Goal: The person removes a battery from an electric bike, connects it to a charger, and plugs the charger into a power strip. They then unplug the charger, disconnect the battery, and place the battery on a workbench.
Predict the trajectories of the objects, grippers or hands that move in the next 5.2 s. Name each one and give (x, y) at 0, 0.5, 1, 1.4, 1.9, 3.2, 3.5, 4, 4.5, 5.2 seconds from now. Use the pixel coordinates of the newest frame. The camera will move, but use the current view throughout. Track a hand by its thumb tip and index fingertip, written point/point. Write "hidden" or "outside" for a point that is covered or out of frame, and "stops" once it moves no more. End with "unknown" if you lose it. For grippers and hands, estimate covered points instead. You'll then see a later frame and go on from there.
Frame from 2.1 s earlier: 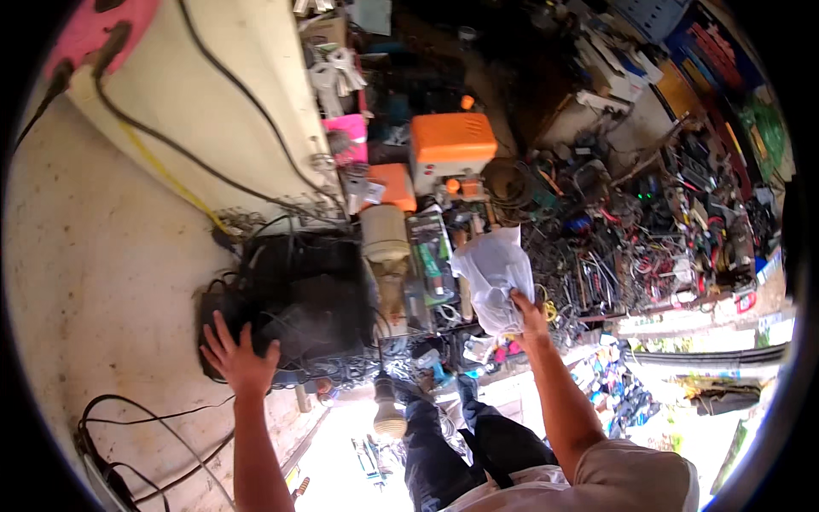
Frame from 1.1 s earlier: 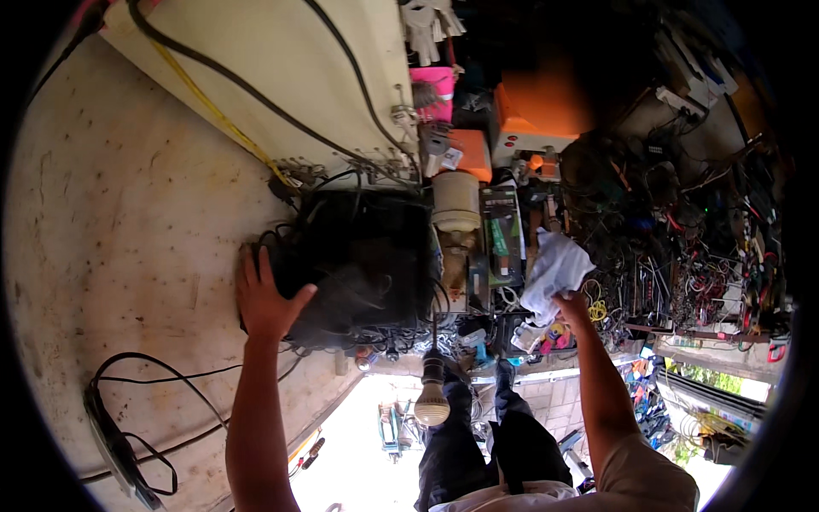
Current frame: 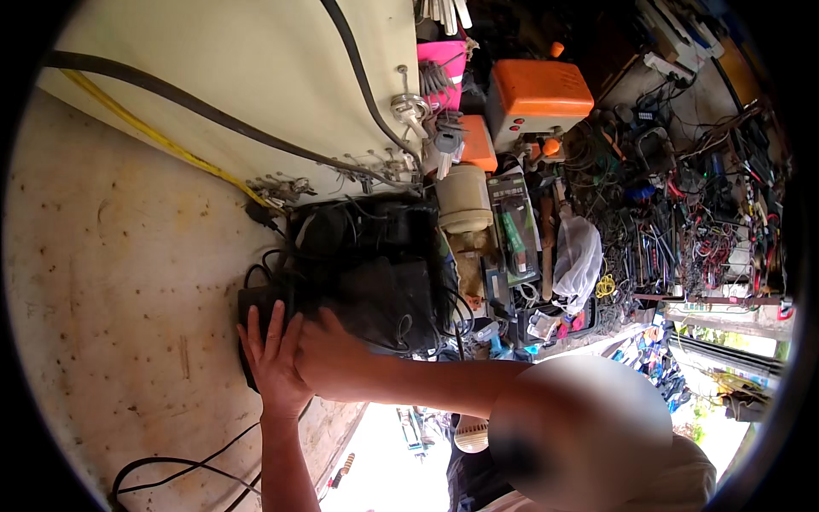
black charger with looped cable: (326, 233) (326, 233) (321, 236) (322, 234) (325, 237) (292, 236) (294, 238) (296, 231) (296, 233) (295, 238)
black charger with vents: (399, 227) (399, 227) (399, 227) (399, 227) hidden (395, 222) (385, 221) (387, 225) (450, 275) (444, 264)
left hand: (315, 350)/(290, 318) (331, 352)/(281, 316) (330, 354)/(282, 316) (334, 351)/(284, 311) (323, 348)/(263, 309) (289, 258)/(256, 244) (290, 257)/(259, 246) (293, 255)/(267, 240) (295, 261)/(266, 246) (291, 271)/(262, 254)
right hand: (311, 375)/(309, 365) (353, 241)/(352, 238) (336, 245)/(327, 235) (321, 241)/(321, 228) (323, 220)/(338, 224) (401, 242)/(397, 230) (399, 237)/(390, 211) (391, 252)/(396, 203) (440, 315)/(480, 263) (440, 318)/(450, 255)

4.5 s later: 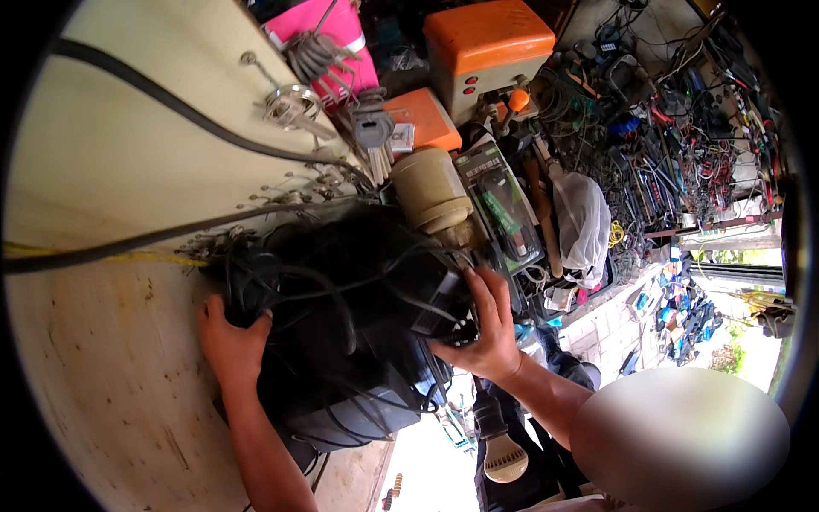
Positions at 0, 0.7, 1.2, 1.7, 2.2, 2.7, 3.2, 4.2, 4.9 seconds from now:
large black charger with label and wrapped cord: (397, 371) (397, 371) (397, 371) (397, 371) (397, 371) (397, 371) (397, 371) (363, 300) (409, 329)
black charger with looped cable: (248, 288) (251, 288) (244, 286) (254, 282) (262, 273) (274, 270) (274, 268) (199, 390) (199, 390)
black charger with vents: (433, 297) (418, 295) (362, 241) (333, 237) (333, 233) (344, 236) (371, 245) hidden hidden
left hand: (262, 314)/(227, 307) (262, 326)/(226, 316) (259, 316)/(223, 314) (264, 314)/(231, 308) (272, 310)/(236, 291) (271, 305)/(233, 281) (284, 290)/(247, 266) (316, 457)/(277, 448) (420, 439)/(360, 435)
right hand: (438, 337)/(469, 269) (438, 343)/(428, 270) (389, 271)/(374, 220) (361, 246)/(352, 233) (359, 272)/(345, 209) (373, 257)/(358, 223) (443, 366)/(428, 306) (420, 315)/(385, 304) (488, 312)/(407, 335)

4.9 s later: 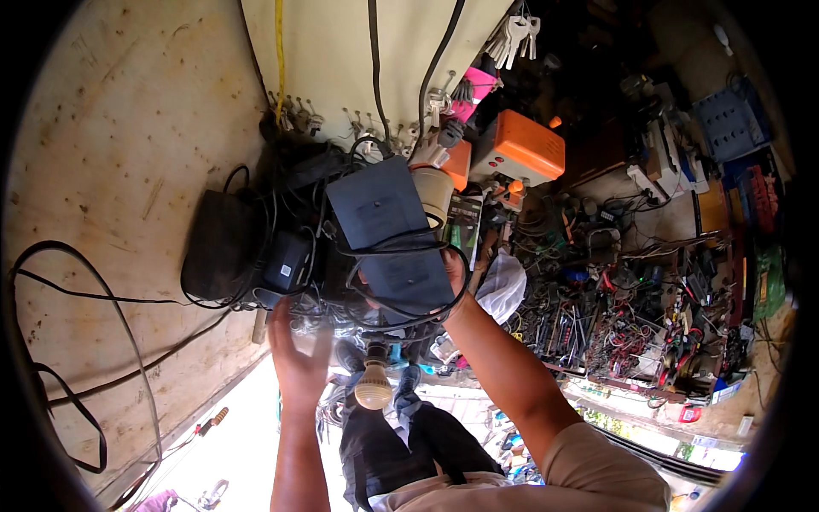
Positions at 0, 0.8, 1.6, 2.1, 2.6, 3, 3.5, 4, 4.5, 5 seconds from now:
white plastic bag: (502, 287) (502, 287) (502, 287) (502, 287) (502, 287) (502, 287) (497, 279) (371, 230) (295, 140) (295, 140)
large black charger with label and wrapped cord: (389, 241) (386, 234) (354, 245) (350, 244) (310, 151) (290, 197) (268, 203) (268, 203) (268, 203) hidden
left hand: (326, 334)/(289, 299) (391, 335)/(385, 282) (379, 336)/(373, 307) (377, 332)/(369, 309) (252, 306)/(240, 295) (245, 266)/(274, 252) (223, 337)/(219, 323) (293, 274)/(262, 225) (200, 268)/(183, 247) (462, 265)/(464, 241)
right hand: (444, 252)/(387, 242) (435, 256)/(382, 244) (415, 269)/(369, 257) (405, 263)/(367, 254) (302, 195)/(325, 159) (278, 274)/(301, 226) (474, 283)/(512, 294) (401, 277)/(417, 203) (423, 328)/(434, 304) (523, 415)/(514, 416)

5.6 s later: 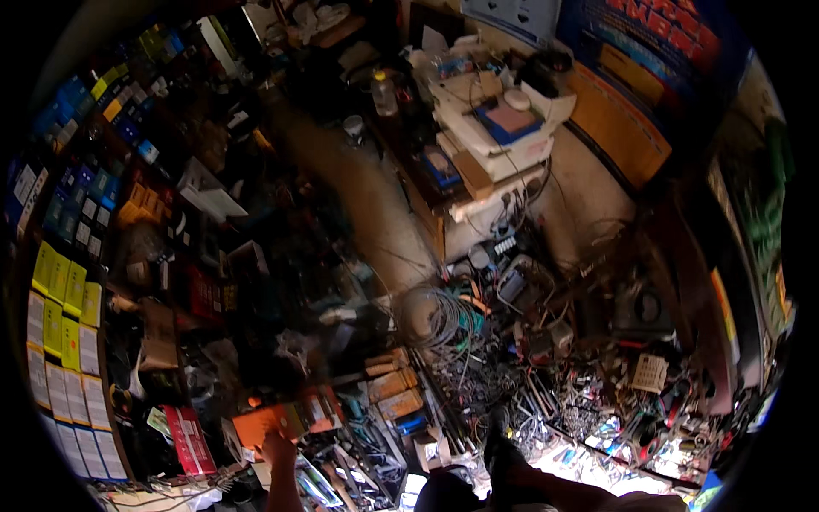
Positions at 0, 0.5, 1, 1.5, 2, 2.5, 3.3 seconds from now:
left hand: (291, 428)/(284, 433) (317, 437)/(300, 439) (302, 238)/(300, 243) (276, 150)/(276, 151) (261, 127)/(261, 129) (274, 76)/(274, 79) (265, 77)/(265, 80)
right hand: (510, 485)/(508, 478) (418, 249)/(421, 245) (328, 132)/(332, 128) (329, 110)/(335, 114) (277, 78)/(280, 85) (247, 65)/(249, 70) (235, 54)/(239, 57)

